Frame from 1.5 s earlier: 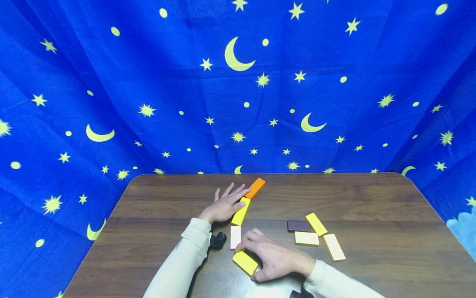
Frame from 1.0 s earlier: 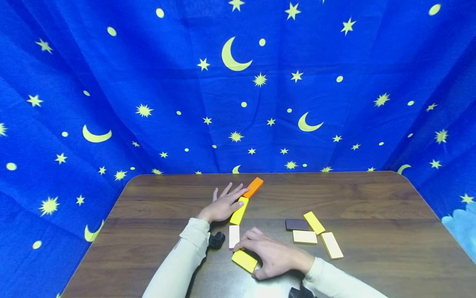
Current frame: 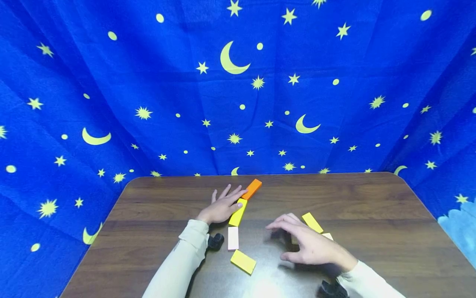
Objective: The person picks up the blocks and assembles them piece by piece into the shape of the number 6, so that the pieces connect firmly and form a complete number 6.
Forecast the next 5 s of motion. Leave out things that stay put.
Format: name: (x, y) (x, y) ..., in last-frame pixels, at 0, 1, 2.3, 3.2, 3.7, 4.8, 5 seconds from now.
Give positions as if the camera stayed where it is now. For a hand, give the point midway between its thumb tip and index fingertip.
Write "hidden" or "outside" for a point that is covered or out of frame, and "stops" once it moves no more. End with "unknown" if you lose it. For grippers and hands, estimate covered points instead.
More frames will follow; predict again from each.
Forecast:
right hand: (272, 243) (304, 220) (310, 219) stops

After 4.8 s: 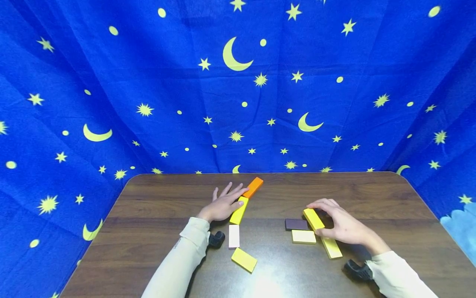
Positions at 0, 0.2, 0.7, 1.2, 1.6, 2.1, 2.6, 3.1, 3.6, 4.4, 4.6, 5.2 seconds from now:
yellow block: (314, 219) (313, 220) (309, 222) (303, 227) (297, 234) (287, 242) (282, 245) (277, 251) (273, 255) (270, 255) stops
right hand: (310, 220) (310, 221) (306, 222) (299, 227) (292, 234) (283, 242) (277, 245) (272, 252) (268, 256) stops

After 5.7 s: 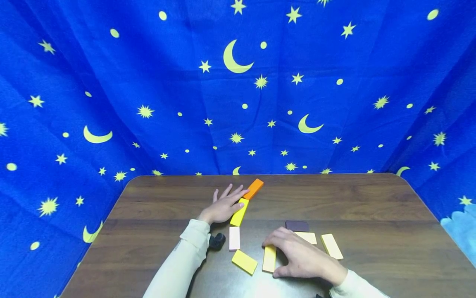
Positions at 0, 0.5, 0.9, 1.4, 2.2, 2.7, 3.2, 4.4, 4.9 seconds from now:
right hand: (266, 261) (266, 260) (266, 259) (267, 262) (267, 262) (272, 261) (273, 262) (296, 220) (294, 226)

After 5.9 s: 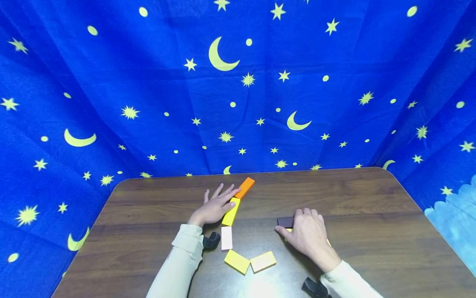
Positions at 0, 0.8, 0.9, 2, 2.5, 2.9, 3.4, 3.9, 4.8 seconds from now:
dark purple block: (287, 222) (287, 219) (286, 218) (279, 233) (276, 237) (276, 240) stops
right hand: (286, 224) (284, 218) (284, 218) (274, 233) (273, 239) stops

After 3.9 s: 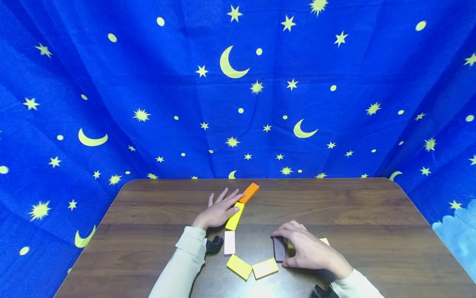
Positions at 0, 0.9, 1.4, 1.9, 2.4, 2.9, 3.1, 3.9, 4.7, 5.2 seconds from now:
pale yellow block: (325, 242) (325, 242) (325, 242) (325, 242) (325, 242) (325, 242) (325, 242) (323, 252) (322, 252) (319, 244)
right hand: (275, 250) (275, 248) (281, 234) (290, 229) (308, 233) (320, 240) (321, 245) (319, 251) (321, 253) (323, 246)

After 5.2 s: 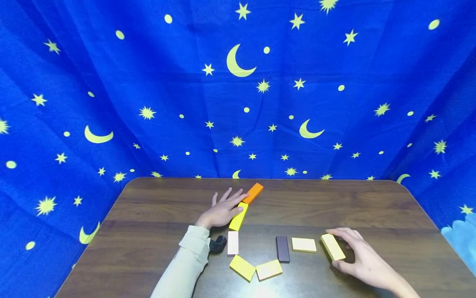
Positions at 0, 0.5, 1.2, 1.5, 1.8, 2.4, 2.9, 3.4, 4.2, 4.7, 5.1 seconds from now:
pale yellow block: (332, 248) (325, 239) (312, 233) (308, 230) (304, 228) (293, 224) (284, 222) (277, 221) (276, 223) stops
right hand: (328, 248) (321, 240) (309, 233) (305, 231) (302, 228) (290, 225) (281, 223) (275, 222) stops

